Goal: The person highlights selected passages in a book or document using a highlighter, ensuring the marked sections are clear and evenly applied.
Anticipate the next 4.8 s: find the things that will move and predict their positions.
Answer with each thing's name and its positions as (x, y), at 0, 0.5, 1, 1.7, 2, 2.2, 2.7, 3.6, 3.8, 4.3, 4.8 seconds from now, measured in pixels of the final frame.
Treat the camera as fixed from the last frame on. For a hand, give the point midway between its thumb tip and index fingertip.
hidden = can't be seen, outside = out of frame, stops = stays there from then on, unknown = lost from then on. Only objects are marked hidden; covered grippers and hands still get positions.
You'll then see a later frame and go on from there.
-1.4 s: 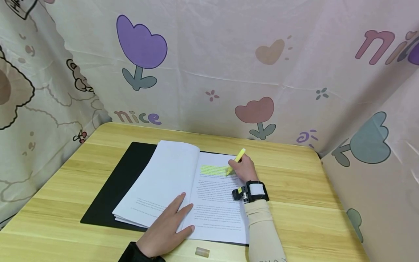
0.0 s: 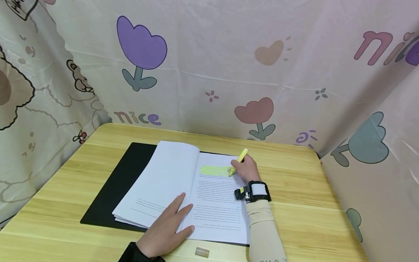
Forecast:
yellow highlighter: (239, 161) (240, 161) (241, 161) (245, 161) (230, 162) (216, 162) (215, 165) (215, 165) (216, 164) (217, 163) (220, 163)
right hand: (232, 164) (232, 164) (234, 164) (238, 164) (223, 164) (209, 165) (206, 169) (207, 168) (207, 168) (210, 168) (212, 168)

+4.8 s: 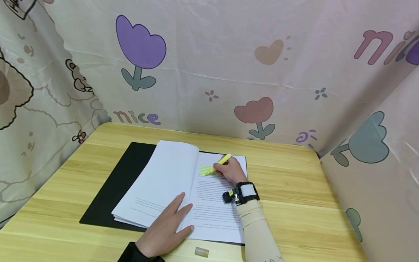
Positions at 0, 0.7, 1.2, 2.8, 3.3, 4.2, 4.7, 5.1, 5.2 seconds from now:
yellow highlighter: (219, 163) (224, 163) (226, 162) (237, 163) (241, 163) (245, 163) (248, 164) (250, 164) (251, 164)
right hand: (211, 168) (216, 168) (219, 168) (230, 168) (234, 168) (238, 167) (241, 167) (244, 166) (244, 166)

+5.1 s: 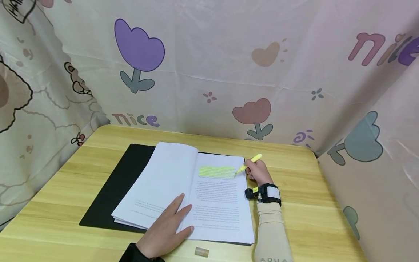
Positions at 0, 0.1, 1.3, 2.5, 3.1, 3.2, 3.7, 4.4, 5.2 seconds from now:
yellow highlighter: (249, 164) (249, 164) (239, 216) (233, 220) (228, 225) (227, 226) (223, 232) (219, 234) (221, 239)
clear highlighter cap: (202, 252) (202, 252) (201, 253) (201, 225) (203, 230) (202, 227) (201, 233) (196, 233) (200, 230)
left hand: (188, 221) (188, 221) (193, 258) (193, 234) (198, 235) (200, 234) (197, 240) (194, 239) (197, 236)
right hand: (242, 166) (243, 166) (241, 215) (246, 219) (237, 226) (236, 227) (235, 234) (230, 237) (227, 251)

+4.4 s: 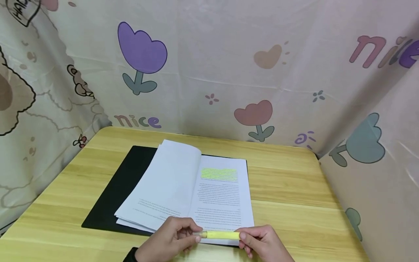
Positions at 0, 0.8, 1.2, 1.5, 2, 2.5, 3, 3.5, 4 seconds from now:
yellow highlighter: (223, 235) (225, 240) (219, 241) (241, 210) (272, 197) (273, 200) stops
clear highlighter cap: (200, 234) (203, 231) (201, 226) (234, 191) (269, 180) stops
left hand: (198, 241) (201, 238) (200, 228) (200, 225) (196, 225) (172, 206) (107, 194) (94, 204) (90, 190)
right hand: (234, 238) (231, 252) (223, 257) (238, 228) (269, 211) (271, 217) (246, 219) stops

